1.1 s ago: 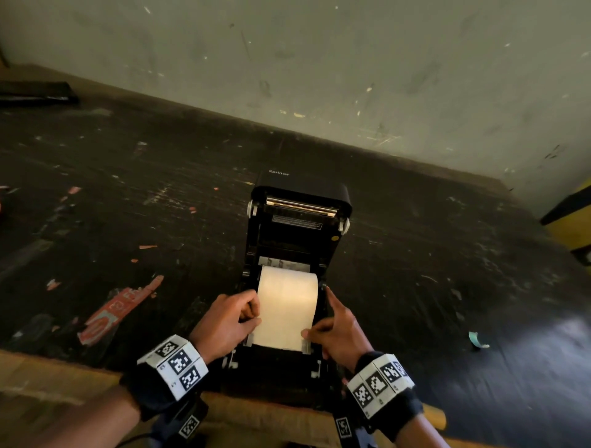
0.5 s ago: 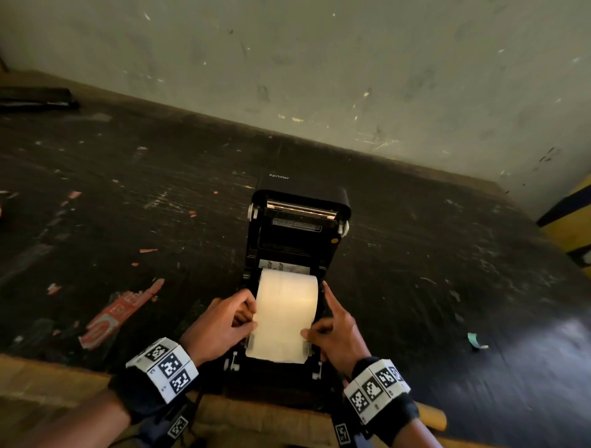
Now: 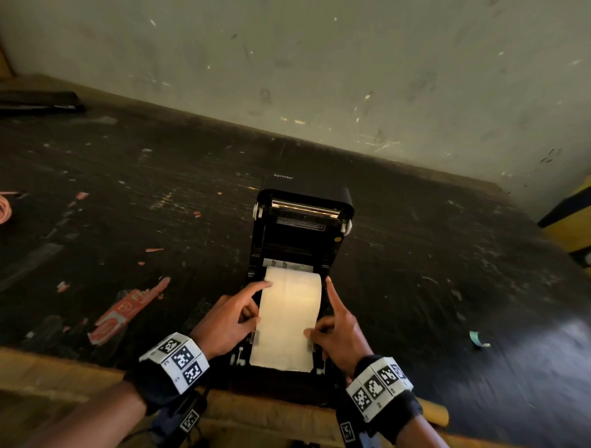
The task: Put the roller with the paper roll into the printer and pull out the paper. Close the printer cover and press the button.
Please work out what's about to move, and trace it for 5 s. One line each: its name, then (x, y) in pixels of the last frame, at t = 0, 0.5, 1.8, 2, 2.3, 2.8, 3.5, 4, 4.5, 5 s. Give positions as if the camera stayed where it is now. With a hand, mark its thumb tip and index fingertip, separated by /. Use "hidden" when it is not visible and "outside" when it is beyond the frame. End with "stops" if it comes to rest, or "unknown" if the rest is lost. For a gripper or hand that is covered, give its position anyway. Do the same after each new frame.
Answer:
white label paper roll: (288, 316) (287, 320) (295, 400) (299, 407) outside stops
black printer cover: (301, 222) (301, 222) (301, 222) (301, 222) (301, 222) (301, 222) (302, 259) (293, 309) (291, 316) (293, 318)
left hand: (264, 318)/(275, 279) (262, 319)/(277, 281) outside/(257, 441) outside/(265, 423) (265, 314)/(261, 272) (289, 181)/(276, 157) (283, 269)/(277, 230) (277, 377)/(258, 300) (275, 372)/(255, 305) (274, 372)/(254, 306)
right hand: (306, 329)/(331, 275) (307, 330)/(332, 276) outside/(289, 432) outside/(299, 426) (337, 323)/(353, 277) (336, 189)/(352, 167) (337, 274)/(349, 238) (318, 367)/(333, 312) (310, 382)/(331, 321) (312, 384)/(335, 320)

